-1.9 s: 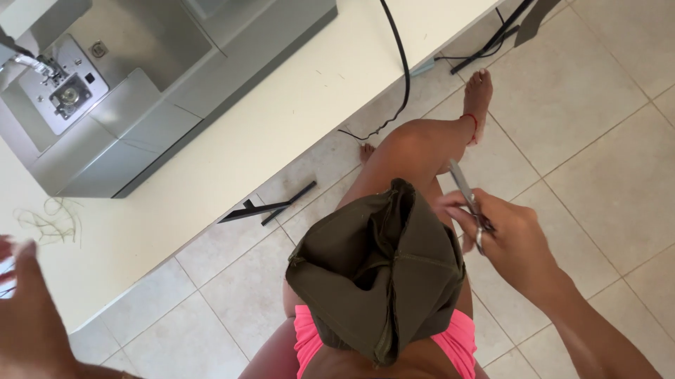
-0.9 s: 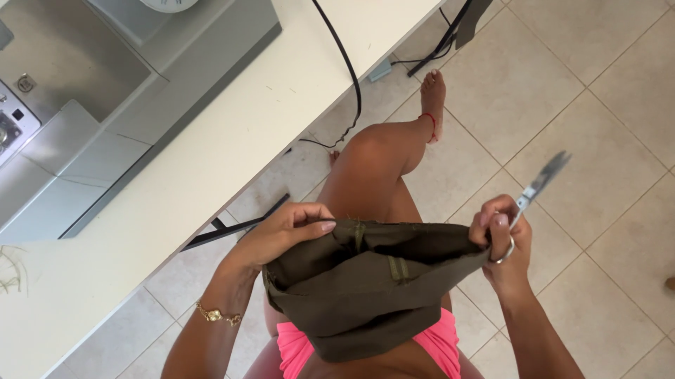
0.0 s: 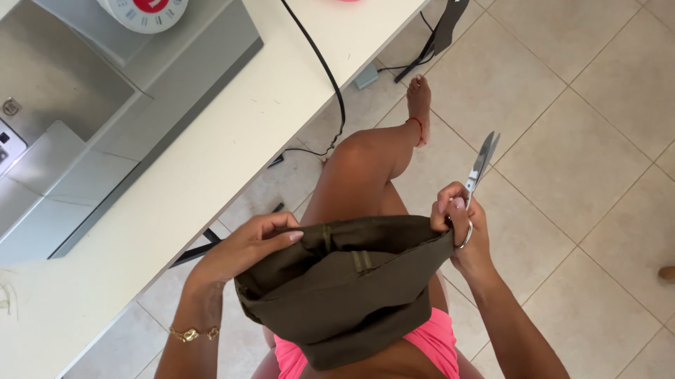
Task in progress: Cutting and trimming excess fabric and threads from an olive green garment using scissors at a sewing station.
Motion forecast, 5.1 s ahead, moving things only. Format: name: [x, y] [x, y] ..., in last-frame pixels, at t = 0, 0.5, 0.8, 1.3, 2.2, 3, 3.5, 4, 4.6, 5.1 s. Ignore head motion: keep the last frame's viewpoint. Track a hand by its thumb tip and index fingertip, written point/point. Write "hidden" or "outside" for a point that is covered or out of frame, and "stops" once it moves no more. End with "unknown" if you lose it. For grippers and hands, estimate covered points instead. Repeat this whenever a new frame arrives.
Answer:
olive green garment: [340, 288] [342, 288] [339, 293] [343, 293] [353, 296] [352, 297] [352, 297] [350, 297] stops
silver scissors: [471, 187] [471, 188] [466, 189] [464, 216] [410, 269] [405, 280] [405, 279] [407, 275] [399, 260] [392, 256]
left hand: [304, 236]/[305, 247] [345, 228]/[365, 211] [338, 240]/[368, 217] [354, 235]/[359, 238] [361, 241]/[365, 246] [359, 238]/[359, 249] [359, 237]/[358, 248] [359, 249]/[363, 218] [343, 237]/[343, 226] [341, 227]/[341, 225]
right hand: [460, 196]/[444, 208] [462, 197]/[442, 209] [464, 198]/[441, 209] [452, 257]/[459, 219] [415, 293]/[427, 282] [410, 311]/[415, 278] [412, 300]/[430, 298] [412, 297]/[428, 292] [406, 282]/[429, 279] [401, 272]/[418, 266]

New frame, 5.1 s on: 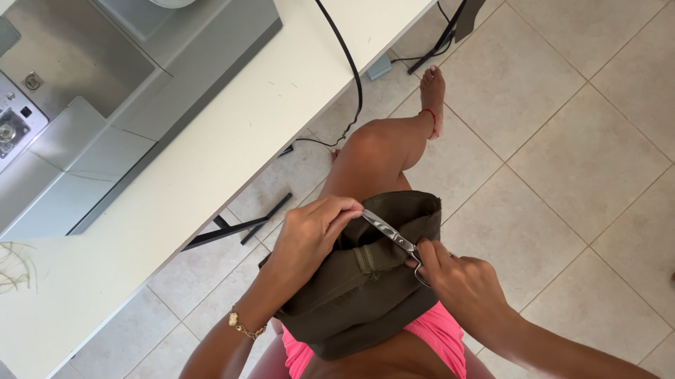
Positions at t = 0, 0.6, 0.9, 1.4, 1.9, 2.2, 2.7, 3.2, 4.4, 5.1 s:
olive green garment: [364, 278] [361, 280] [352, 270] [352, 270] [351, 280] [377, 305] [409, 353] outside outside [358, 284]
silver scissors: [405, 245] [403, 241] [490, 205] [531, 203] [420, 213] [475, 234] [624, 278] [516, 375] [479, 376] [450, 181]
left hand: [357, 212]/[357, 210] [353, 214]/[354, 208] [119, 251]/[119, 252] [91, 284]/[74, 255] [358, 259]/[359, 253] [363, 298]/[369, 298] outside/[278, 368] outside outside [292, 236]/[301, 226]
right hand: [413, 262]/[431, 256] [416, 261]/[432, 260] [468, 229]/[473, 213] [491, 228]/[492, 221] [410, 230]/[403, 216] [439, 270]/[453, 250] [556, 324]/[543, 297] outside outside [431, 208]/[444, 196]

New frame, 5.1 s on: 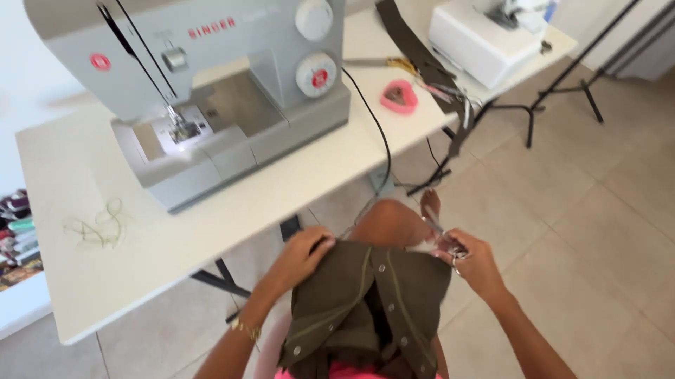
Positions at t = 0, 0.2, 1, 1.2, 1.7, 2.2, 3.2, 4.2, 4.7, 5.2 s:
olive green garment: [367, 310] [359, 301] [359, 303] [364, 311] [405, 321] [471, 269] [370, 272] [386, 263] [391, 261] [398, 257]
silver scissors: [444, 238] [382, 181] [312, 164] stops
left hand: [331, 241]/[334, 243] [317, 255]/[324, 234] [303, 285]/[314, 286] [331, 275]/[339, 275] [340, 227]/[324, 237] [372, 210]/[364, 213] [381, 243]/[360, 250] [392, 266]/[387, 256] [398, 257]/[394, 259] [399, 255]/[397, 259]
right hand: [430, 254]/[439, 246] [403, 192]/[375, 174] [349, 308]/[354, 277] [390, 309]/[370, 295] outside outside [460, 305]/[452, 307] [475, 275]/[469, 282] [475, 268]/[487, 268] [394, 285]/[399, 267]

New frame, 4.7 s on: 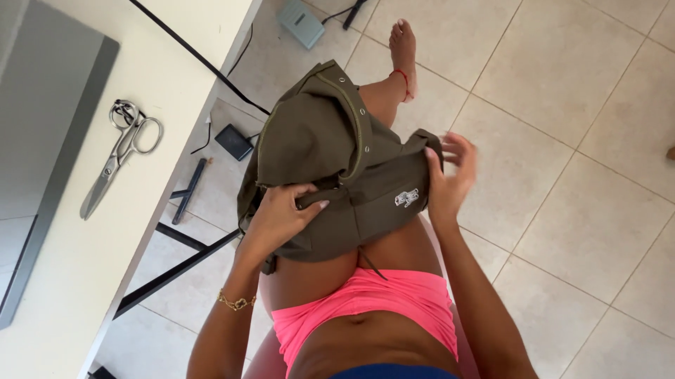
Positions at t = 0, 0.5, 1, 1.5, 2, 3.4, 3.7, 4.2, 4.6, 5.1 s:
olive green garment: [332, 174] [334, 171] [338, 173] [337, 174] [341, 170] [345, 168] [337, 173] [333, 167] [329, 170] [320, 179]
left hand: [323, 198]/[321, 197] [318, 205]/[322, 202] [311, 214]/[311, 206] [303, 226]/[305, 224] [318, 223]/[313, 220] [317, 219]/[311, 223] [319, 217]/[312, 219] [318, 204]/[316, 204] [310, 210]/[313, 202] [301, 195]/[292, 206]
right hand: [428, 149]/[442, 142] [329, 240]/[326, 217] [343, 236]/[336, 214] [351, 243]/[341, 233] [330, 223]/[331, 223] [320, 233]/[323, 231] [422, 175]/[442, 166] [426, 159]/[434, 159] [321, 214]/[323, 206] [315, 206]/[316, 213]

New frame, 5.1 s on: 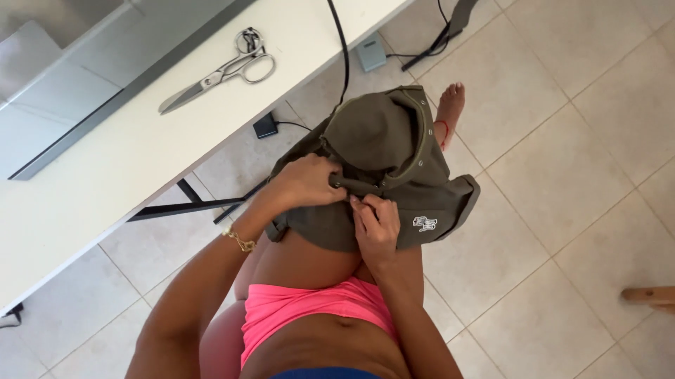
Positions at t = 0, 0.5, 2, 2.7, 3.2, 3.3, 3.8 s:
olive green garment: [369, 177] [359, 182] [366, 180] [369, 188] stops
left hand: [346, 183]/[332, 190] [294, 153]/[297, 165] [350, 212]/[355, 204] [345, 207]/[350, 189] [345, 217]/[350, 196] stops
right hand: [354, 198]/[352, 205] [346, 212]/[342, 204] [468, 199]/[485, 189] [458, 211]/[451, 213] [467, 222]/[460, 229] stops

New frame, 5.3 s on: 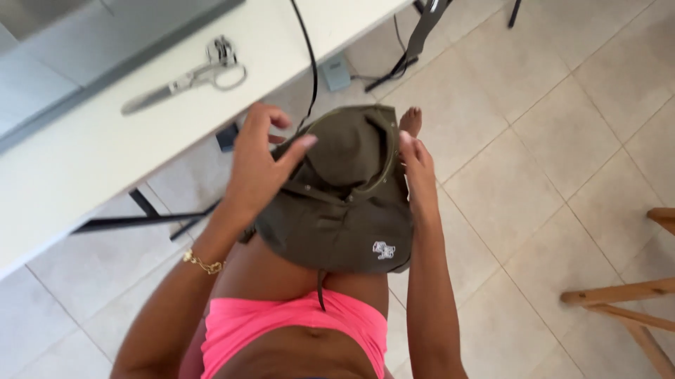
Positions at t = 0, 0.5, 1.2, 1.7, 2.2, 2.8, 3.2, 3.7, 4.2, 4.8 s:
olive green garment: [335, 195] [350, 157] [337, 212] [292, 224] [340, 259] [376, 252] [383, 250] [387, 251] [384, 245] [383, 246]
left hand: [313, 139]/[295, 139] [352, 195]/[356, 177] [331, 146]/[348, 148] [285, 129]/[326, 149] [278, 151]/[325, 189] [330, 175]/[311, 158] [425, 257]/[440, 251] [407, 231]/[399, 227] [404, 224]/[388, 215] [390, 216]/[382, 200]
right hand: [404, 136]/[396, 136] [329, 210]/[325, 212] [533, 201]/[485, 155] [505, 270]/[485, 254] [495, 264]/[479, 265] [481, 270]/[476, 261] [491, 279]/[483, 271] [491, 275]/[484, 269] [478, 262]/[476, 256] [479, 264]/[478, 258]

